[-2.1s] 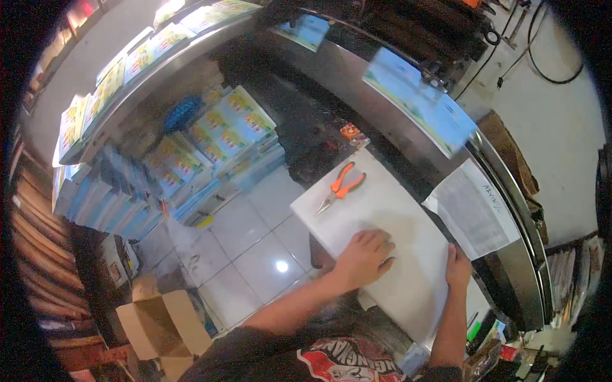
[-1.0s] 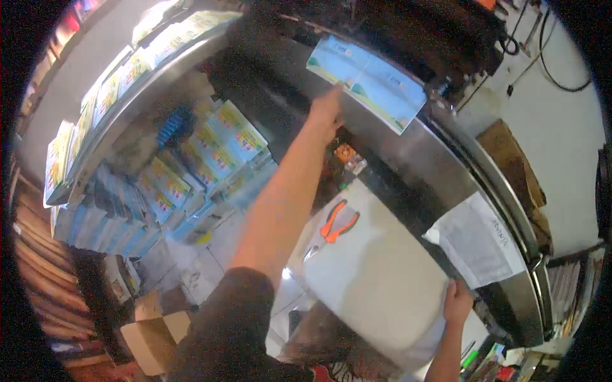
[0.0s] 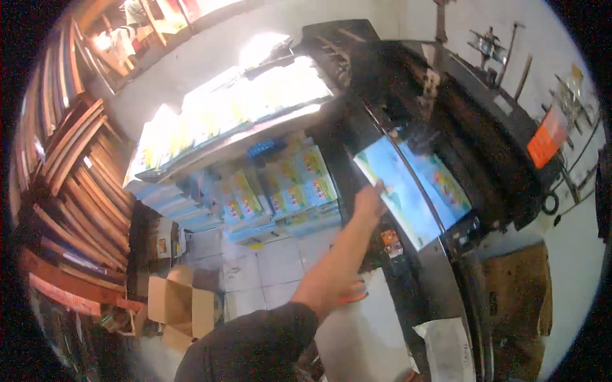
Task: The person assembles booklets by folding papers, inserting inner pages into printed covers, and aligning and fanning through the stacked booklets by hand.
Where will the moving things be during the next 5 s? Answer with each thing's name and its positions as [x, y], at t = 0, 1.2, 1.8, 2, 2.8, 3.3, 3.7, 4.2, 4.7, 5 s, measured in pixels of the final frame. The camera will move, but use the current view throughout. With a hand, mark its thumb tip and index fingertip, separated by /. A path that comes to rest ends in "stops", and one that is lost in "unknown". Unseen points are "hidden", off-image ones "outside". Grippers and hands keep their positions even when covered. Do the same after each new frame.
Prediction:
bunch of blue and yellow booklets: [411, 189] [154, 189] [274, 161] [293, 124] [232, 97] [160, 126] [199, 121] [217, 113] [229, 107] [226, 106]
left hand: [380, 181]/[383, 187] [152, 196]/[160, 190] [156, 157]/[147, 163] [162, 157]/[154, 157] [147, 150]/[148, 158] [163, 130]/[171, 134] [166, 158]/[152, 157] [162, 166]/[158, 168] [163, 158]/[159, 161] [162, 159]/[161, 160]
right hand: [410, 371]/[412, 375] [169, 219]/[183, 203] [290, 173]/[298, 168] [309, 135]/[314, 132] [243, 100]/[251, 94] [176, 138]/[179, 122] [210, 125]/[214, 124] [230, 117]/[233, 116] [241, 113]/[245, 110] [238, 113]/[243, 109]

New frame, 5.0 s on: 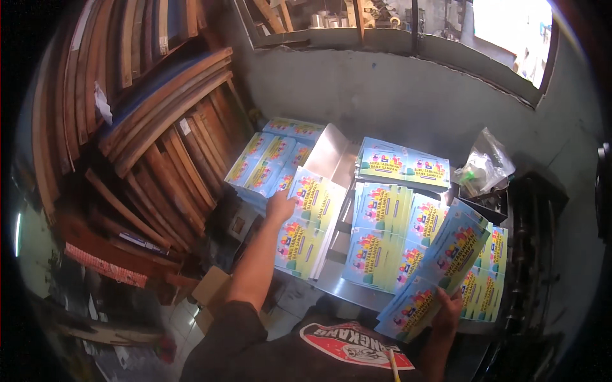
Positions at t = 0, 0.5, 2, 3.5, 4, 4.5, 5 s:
bunch of blue and yellow booklets: [435, 272] [446, 281] [457, 298] outside outside outside outside
blue and yellow booklet: [306, 222] [291, 200] hidden hidden hidden hidden hidden
left hand: [297, 200]/[292, 194] [286, 178]/[284, 174] [451, 277]/[463, 267] [394, 369]/[403, 367] outside outside outside
right hand: [439, 291]/[443, 275] [449, 299]/[455, 283] [455, 306]/[456, 288] outside outside outside outside

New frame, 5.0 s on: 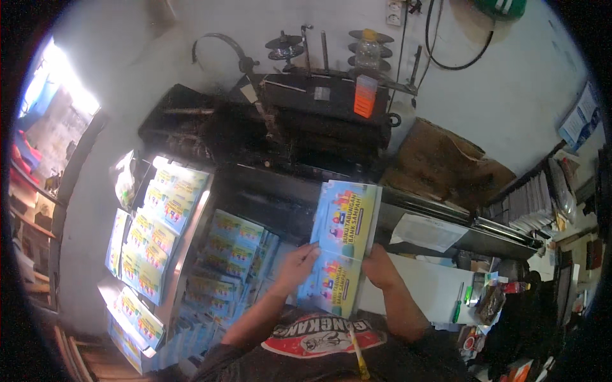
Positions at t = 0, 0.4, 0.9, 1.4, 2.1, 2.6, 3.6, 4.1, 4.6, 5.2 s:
bunch of blue and yellow booklets: [340, 250] [277, 248] [236, 256] [237, 254] [175, 234] [155, 251] [152, 255] [169, 259] [131, 251] [130, 259]
blue and yellow booklet: [449, 179] [477, 155] [421, 203] [421, 203] hidden hidden hidden hidden hidden hidden
blue and yellow booklet: hidden hidden hidden [131, 316] [141, 305] [114, 297] hidden hidden hidden hidden
blue and yellow booklet: hidden hidden hidden hidden [131, 319] [131, 319] [131, 319] [133, 319] [115, 265] hidden
left hand: [313, 249]/[318, 247] [265, 246]/[265, 237] [223, 253]/[218, 243] [225, 271]/[210, 253] [153, 300]/[137, 307] [118, 307]/[119, 304] [139, 262]/[135, 263] [118, 313]/[119, 318] [111, 266]/[110, 265] [103, 262]/[107, 259]
right hand: [351, 252]/[348, 244] [479, 194]/[479, 175] [415, 239]/[419, 225] [254, 271]/[251, 248] [182, 244]/[179, 227] [153, 246]/[156, 244] [153, 247]/[154, 249] [168, 256]/[168, 251] [144, 245]/[143, 246] [140, 248]/[139, 250]

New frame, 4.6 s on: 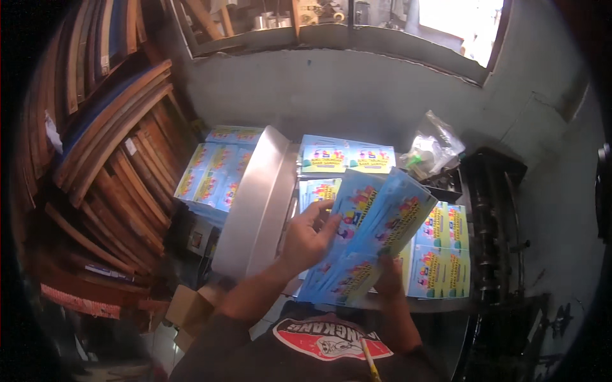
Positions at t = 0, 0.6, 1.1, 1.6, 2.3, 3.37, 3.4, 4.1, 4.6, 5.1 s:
bunch of blue and yellow booklets: [368, 244] [359, 249] [353, 254] [347, 251] [331, 249] [280, 252] [281, 252] [288, 250] [294, 252] [296, 251]
left hand: [334, 217]/[331, 204] [338, 206]/[342, 202] [322, 205]/[322, 199] [314, 238]/[319, 240] [296, 243]/[302, 241] [273, 247]/[276, 242] [275, 246]/[277, 242] [280, 245]/[279, 238] [284, 247]/[286, 241] [285, 248]/[286, 242]
right hand: [381, 258]/[373, 242] [378, 259]/[367, 239] [373, 260]/[360, 244] [371, 258]/[361, 246] [362, 252]/[353, 246] [336, 238]/[353, 218] [340, 237]/[356, 220] [305, 255]/[323, 238] [349, 252]/[370, 233] [341, 243]/[346, 245]

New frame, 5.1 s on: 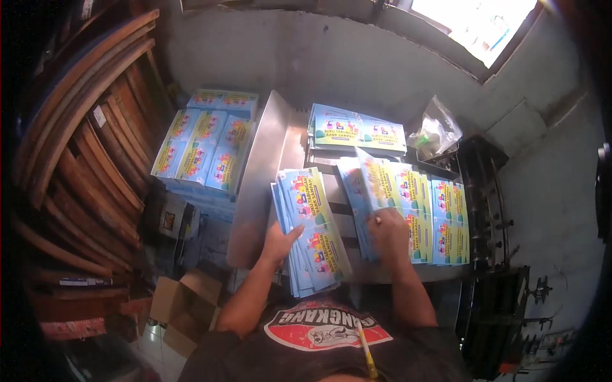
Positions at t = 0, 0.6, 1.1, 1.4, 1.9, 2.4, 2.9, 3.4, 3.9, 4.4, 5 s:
bunch of blue and yellow booklets: [311, 230] [313, 230] [312, 231] [303, 236] [311, 234] [314, 233] [304, 234] [301, 236] [304, 238] [295, 239] [299, 236]
blue and yellow booklet: [381, 201] [380, 209] [355, 213] [332, 217] hidden hidden hidden hidden hidden hidden hidden
blue and yellow booklet: hidden hidden hidden hidden [351, 223] [376, 217] hidden hidden hidden [343, 227] [359, 222]
left hand: [300, 228]/[297, 220] [303, 228]/[298, 221] [301, 228]/[296, 221] [303, 226]/[297, 214] [303, 227]/[296, 221] [301, 231]/[286, 211] [285, 231]/[276, 215] [279, 227]/[260, 211] [288, 228]/[265, 212] [288, 227]/[269, 208] [286, 230]/[268, 208]
right hand: [371, 219]/[374, 221] [368, 227]/[381, 218] [373, 219]/[377, 220] [339, 239]/[343, 236] [351, 237]/[358, 233] [387, 222]/[389, 206] [298, 262]/[300, 240] [321, 237]/[333, 223] [318, 235]/[312, 234] [353, 223]/[350, 218] [365, 209]/[357, 208]

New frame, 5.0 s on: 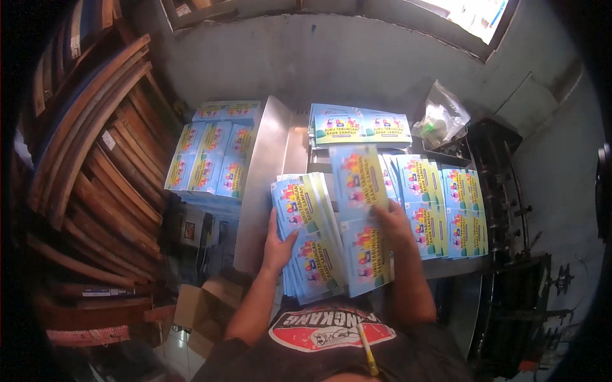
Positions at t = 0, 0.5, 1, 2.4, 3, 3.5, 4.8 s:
bunch of blue and yellow booklets: [308, 237] [314, 236] [314, 236] [328, 235] [348, 235] [353, 235] [348, 233]
blue and yellow booklet: hidden [370, 201] [346, 219] hidden hidden hidden hidden
left hand: [295, 232]/[277, 212] [300, 233]/[284, 211] [300, 230]/[283, 210] [319, 235]/[308, 216] [338, 237]/[328, 216] [342, 233]/[333, 214] [339, 233]/[328, 214]
right hand: [369, 206]/[362, 206] [361, 207]/[375, 200] [335, 224]/[344, 223] [356, 237]/[369, 222] [411, 219]/[423, 210] [417, 222]/[428, 207] [384, 247]/[407, 224]

